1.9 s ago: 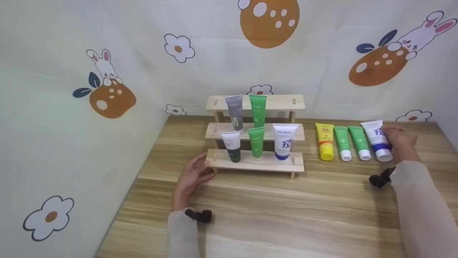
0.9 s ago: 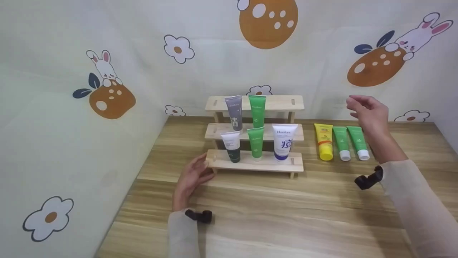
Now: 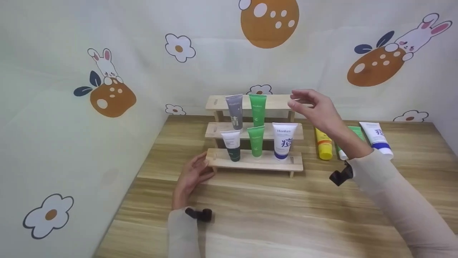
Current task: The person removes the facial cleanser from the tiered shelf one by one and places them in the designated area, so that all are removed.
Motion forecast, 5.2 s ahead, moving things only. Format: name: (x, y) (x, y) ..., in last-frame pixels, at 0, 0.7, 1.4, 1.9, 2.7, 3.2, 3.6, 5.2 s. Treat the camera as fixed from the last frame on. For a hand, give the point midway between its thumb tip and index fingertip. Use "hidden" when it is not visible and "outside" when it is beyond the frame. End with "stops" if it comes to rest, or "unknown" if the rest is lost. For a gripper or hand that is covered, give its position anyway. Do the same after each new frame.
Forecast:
green cleanser tube with white cap: (258, 113) (258, 113) (258, 112) (259, 112) (297, 92) (332, 92) (363, 95) (395, 129)
right hand: (287, 99) (260, 104) (260, 107) (259, 111) (297, 85) (332, 83) (363, 85) (400, 120)

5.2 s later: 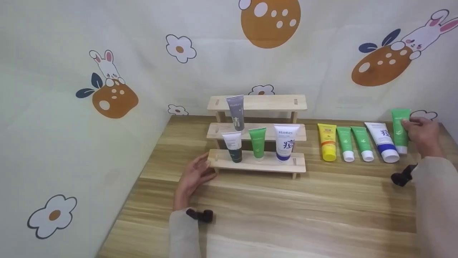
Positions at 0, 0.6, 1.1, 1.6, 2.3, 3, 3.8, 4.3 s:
green cleanser tube with white cap: (401, 130) (402, 143) stops
right hand: (407, 121) (407, 132) (413, 112) (373, 89) (300, 84) (255, 95) (236, 106) (235, 111)

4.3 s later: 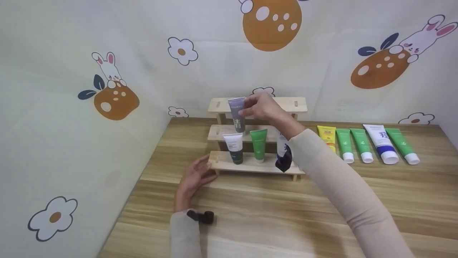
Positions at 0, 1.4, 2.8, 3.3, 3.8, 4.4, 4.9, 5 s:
gray cleanser tube: (238, 115) (301, 92) (333, 150) (331, 168) (336, 177) (335, 183) stops
right hand: (236, 113) (301, 86) (334, 137) (331, 154) (332, 165) (332, 171) stops

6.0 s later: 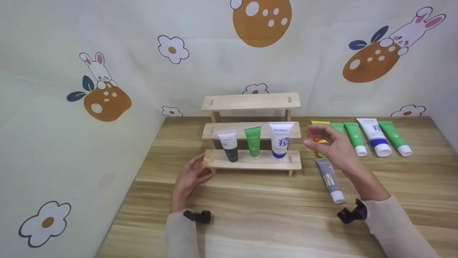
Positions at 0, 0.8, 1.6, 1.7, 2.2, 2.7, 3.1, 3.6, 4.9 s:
white and blue cleanser tube: (281, 140) (280, 140) (291, 144) (297, 145) (327, 147) (346, 154) (352, 163) (353, 173) (350, 180)
right hand: (303, 135) (281, 140) (292, 141) (297, 141) (328, 140) (345, 146) (349, 153) (351, 161) (349, 168)

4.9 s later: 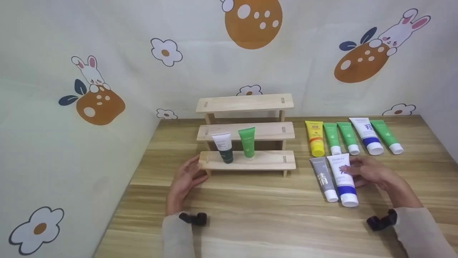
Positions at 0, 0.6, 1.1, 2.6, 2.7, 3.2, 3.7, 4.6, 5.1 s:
green cleanser tube with white cap: (248, 143) (248, 143) (248, 143) (249, 143) (249, 144) (259, 148) (280, 151) (336, 156) (354, 163)
right hand: (342, 167) (337, 150) (296, 142) (246, 143) (246, 143) (258, 147) (277, 149) (338, 146) (357, 149)

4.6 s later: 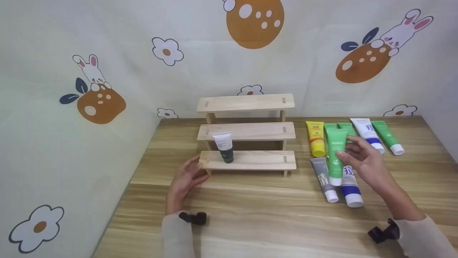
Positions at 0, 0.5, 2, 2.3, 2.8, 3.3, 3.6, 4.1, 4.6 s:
green cleanser tube with white cap: (336, 156) (355, 163) (363, 180) stops
right hand: (339, 147) (358, 150) (362, 167) (367, 160) (332, 140) (286, 143) (267, 145) (243, 147) (227, 146)

